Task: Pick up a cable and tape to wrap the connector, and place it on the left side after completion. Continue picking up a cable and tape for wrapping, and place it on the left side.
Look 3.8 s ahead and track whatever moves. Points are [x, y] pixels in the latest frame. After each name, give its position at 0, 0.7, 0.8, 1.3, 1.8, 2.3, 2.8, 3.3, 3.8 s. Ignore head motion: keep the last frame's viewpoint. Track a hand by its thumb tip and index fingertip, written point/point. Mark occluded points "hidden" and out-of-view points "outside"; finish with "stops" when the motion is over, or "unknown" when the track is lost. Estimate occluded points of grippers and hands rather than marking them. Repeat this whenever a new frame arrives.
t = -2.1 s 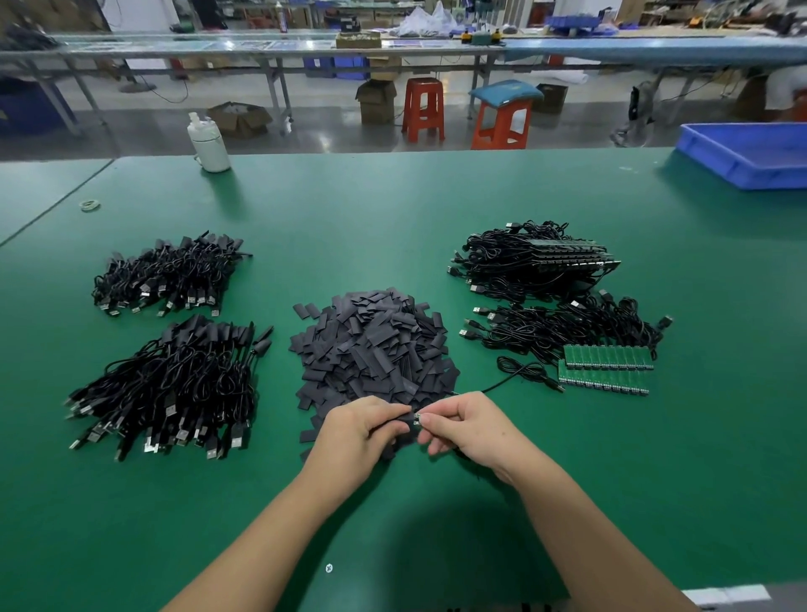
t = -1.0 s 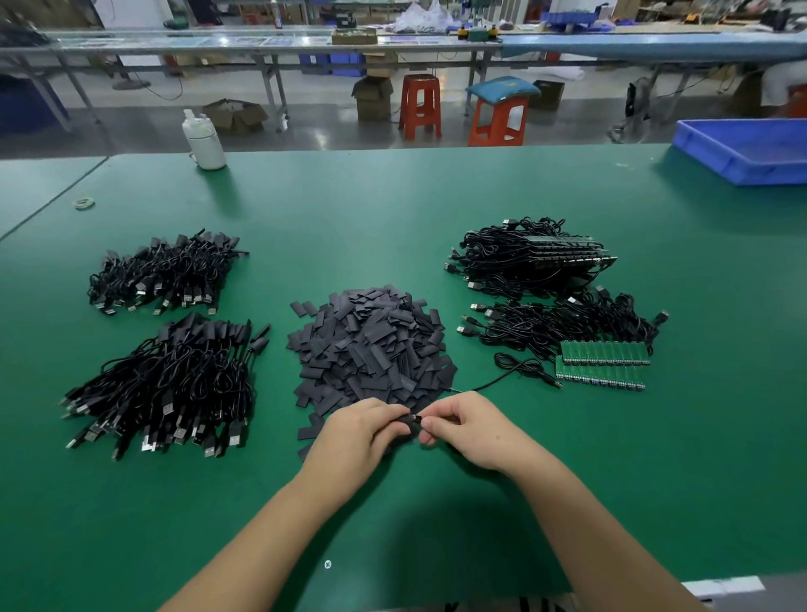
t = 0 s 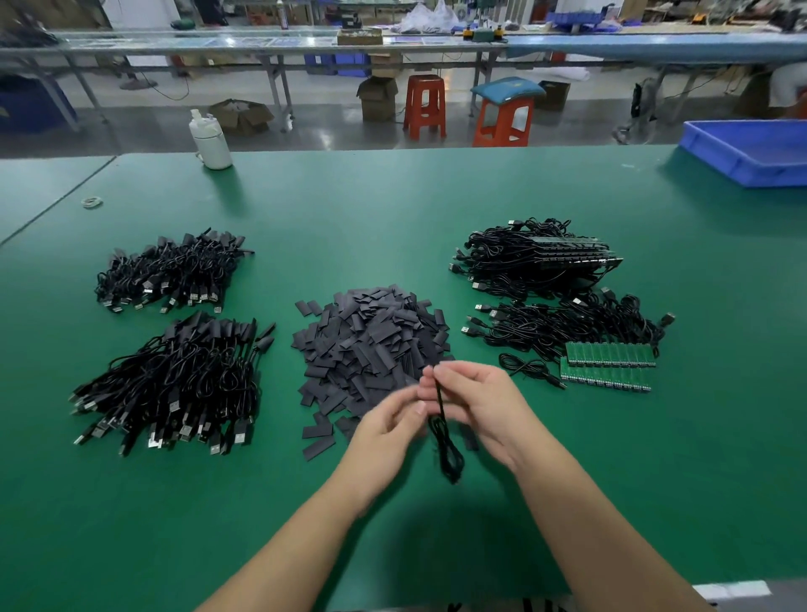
black USB cable with small circuit board: [445, 442] [206, 359] [205, 363] hidden hidden hidden hidden hidden hidden
black USB cable with small circuit board: [523, 367] [523, 367] [523, 367] [519, 363] [517, 413] [495, 428] [481, 424] [475, 424] [458, 430]
flat black sleeve: [469, 438] [469, 438] [469, 438] [469, 438] [469, 438] [457, 451] [422, 427] stops
left hand: [424, 412]/[428, 389] [214, 327]/[210, 326] [199, 340]/[195, 338] [221, 354]/[211, 346] [428, 433]/[462, 416] [451, 446]/[450, 439] [415, 434]/[428, 436] [424, 433]/[429, 414] [426, 438]/[435, 422]
right hand: [431, 372]/[422, 375] [519, 391]/[496, 359] [511, 394]/[483, 366] [474, 373]/[471, 376] [492, 368]/[486, 375] [470, 409]/[465, 430] [455, 412]/[442, 410] [464, 431]/[460, 428] [464, 424]/[448, 425]

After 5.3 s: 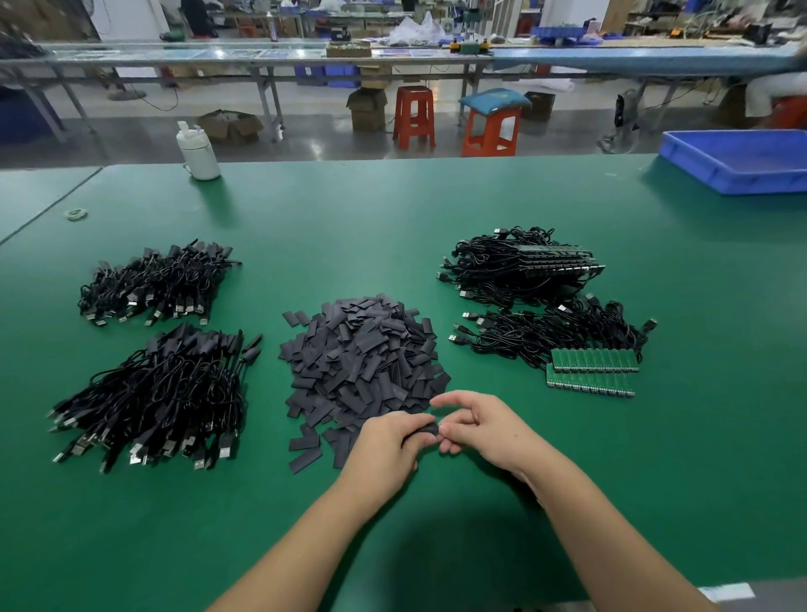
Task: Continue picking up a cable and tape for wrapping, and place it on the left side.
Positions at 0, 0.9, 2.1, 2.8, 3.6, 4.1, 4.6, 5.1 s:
black USB cable with small circuit board: [492, 457] [501, 465] [499, 472] [501, 479] [499, 481] [492, 477] [439, 433] [319, 422]
flat black sleeve: [427, 429] [431, 417] [432, 421] [433, 425] [429, 426] [430, 418] [441, 333] [331, 309]
left hand: [432, 429]/[437, 411] [433, 417]/[438, 399] [437, 423]/[442, 405] [435, 427]/[437, 409] [423, 432]/[432, 419] [400, 432]/[436, 394] [433, 409]/[438, 404] [325, 365]/[328, 365]
right hand: [441, 429]/[432, 403] [442, 407]/[438, 433] [440, 420]/[442, 446] [443, 424]/[445, 453] [439, 426]/[446, 456] [432, 421]/[434, 446] [440, 355]/[429, 359] [457, 367]/[456, 347]

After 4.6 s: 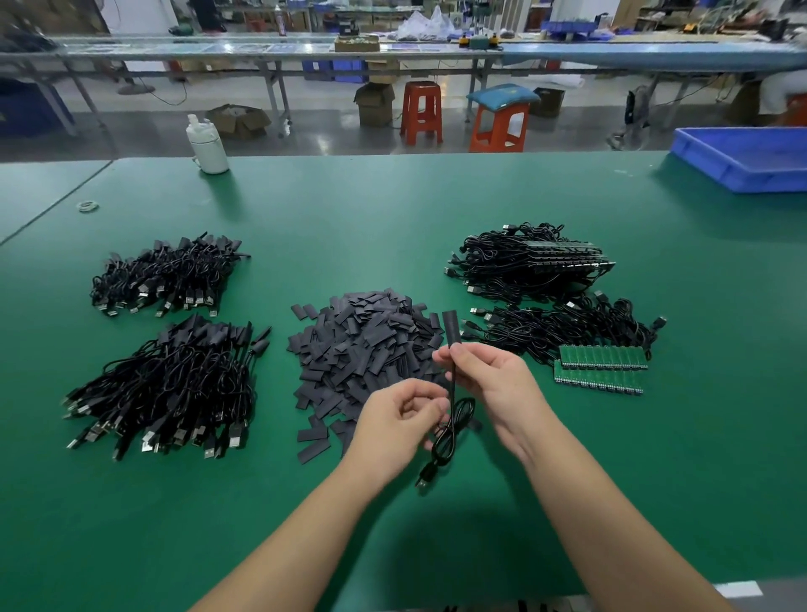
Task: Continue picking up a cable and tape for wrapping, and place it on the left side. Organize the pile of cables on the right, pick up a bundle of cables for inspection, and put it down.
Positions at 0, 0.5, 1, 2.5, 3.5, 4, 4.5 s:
black USB cable with small circuit board: [448, 427] [328, 414] hidden hidden hidden hidden hidden
black USB cable with small circuit board: hidden hidden hidden hidden [528, 375] [474, 394] [491, 400]
flat black sleeve: [451, 327] [342, 302] hidden hidden hidden hidden hidden
bundle of black cables on green circuit strips: [570, 337] [570, 337] [569, 336] [618, 364] [600, 383] [610, 403] [600, 386]
left hand: [443, 403]/[447, 397] [335, 357]/[338, 357] [232, 355]/[220, 344] [494, 318]/[490, 299] [537, 301]/[534, 317] [493, 324]/[490, 333] [478, 349]/[467, 353]
right hand: [450, 349]/[439, 352] [466, 362]/[465, 342] [583, 383]/[586, 333] [566, 278]/[567, 287] [551, 292]/[580, 323] [568, 334]/[582, 339] [473, 337]/[451, 354]

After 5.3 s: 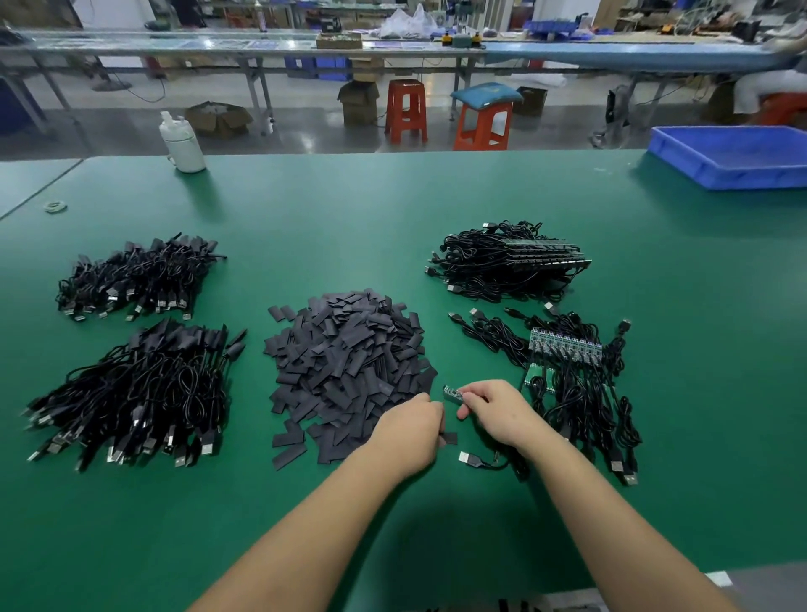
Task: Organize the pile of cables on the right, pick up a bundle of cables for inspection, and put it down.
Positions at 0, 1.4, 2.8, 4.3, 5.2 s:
black USB cable with small circuit board: [507, 454] [460, 489] [460, 492] [448, 495] [436, 493]
flat black sleeve: [449, 438] [371, 437] [393, 439] stops
left hand: [439, 436]/[436, 425] [363, 446]/[373, 432] [399, 441]/[402, 437] [395, 429]/[403, 423] [388, 431]/[392, 424]
right hand: [467, 392]/[454, 398] [401, 431]/[387, 432] [400, 437]/[385, 425] [398, 433]/[408, 459] [402, 431]/[396, 440]

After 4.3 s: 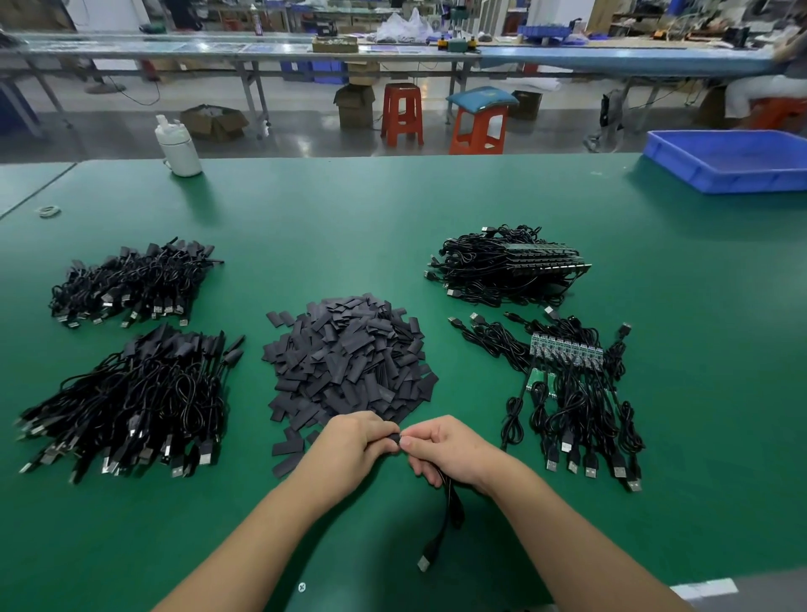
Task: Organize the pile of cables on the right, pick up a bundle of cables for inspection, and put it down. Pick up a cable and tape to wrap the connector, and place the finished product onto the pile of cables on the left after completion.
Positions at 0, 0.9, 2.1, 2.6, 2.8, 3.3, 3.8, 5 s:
black USB cable with small circuit board: [451, 503] [439, 501] [382, 422] [174, 407] hidden hidden hidden hidden
black USB cable with small circuit board: hidden hidden hidden hidden hidden [492, 431] [490, 433] [483, 467]
flat black sleeve: [395, 438] [397, 440] [369, 344] hidden hidden hidden hidden hidden
bundle of black cables on green circuit strips: [576, 389] [576, 389] [576, 389] [572, 395] [573, 398] [553, 411] [551, 409] [552, 398]
left hand: [397, 436]/[405, 430] [390, 438]/[394, 431] [382, 392]/[390, 398] [161, 373]/[158, 389] [173, 365]/[160, 367] [493, 365]/[476, 333] [504, 339]/[503, 360] [314, 457]/[288, 442]
right hand: [400, 441]/[410, 468] [403, 438]/[398, 447] [378, 374]/[369, 371] [535, 345]/[543, 322] [534, 339]/[535, 334] [500, 344]/[501, 346] [508, 334]/[505, 347] [418, 391]/[410, 397]

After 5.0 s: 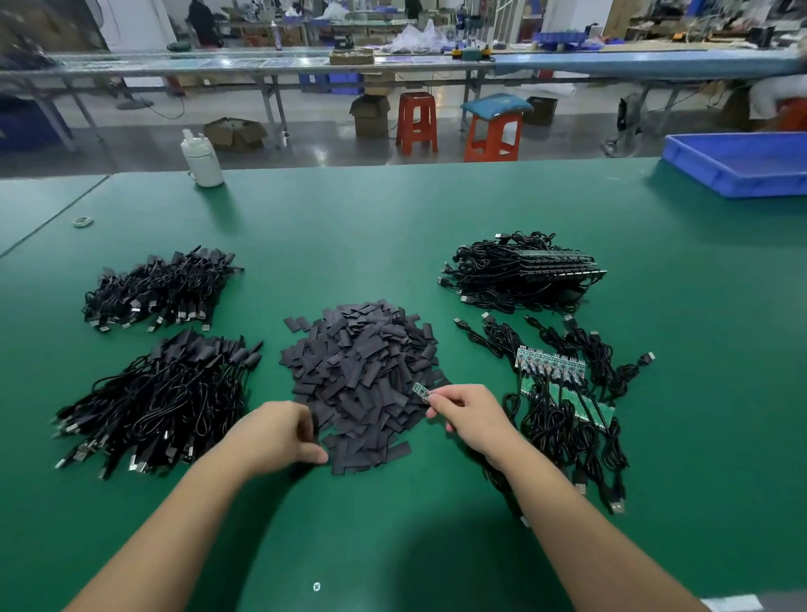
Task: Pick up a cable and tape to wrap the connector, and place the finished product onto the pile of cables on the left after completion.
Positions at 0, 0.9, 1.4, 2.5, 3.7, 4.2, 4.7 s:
black USB cable with small circuit board: [496, 473] [490, 474] [488, 471] [483, 470] [481, 477] stops
flat black sleeve: [318, 450] [384, 401] [387, 401] [386, 398] [396, 415] [399, 416] [407, 419]
left hand: [329, 459]/[305, 445] [373, 415]/[380, 396] [375, 405]/[383, 395] [376, 407]/[384, 397] [398, 419]/[403, 402] [401, 418]/[410, 405] [407, 422]/[416, 408]
right hand: [431, 396]/[423, 402] [417, 409]/[405, 403] [419, 403]/[405, 404] [419, 402]/[409, 399] [412, 415]/[402, 413] [414, 415]/[404, 415] [415, 415]/[407, 424]

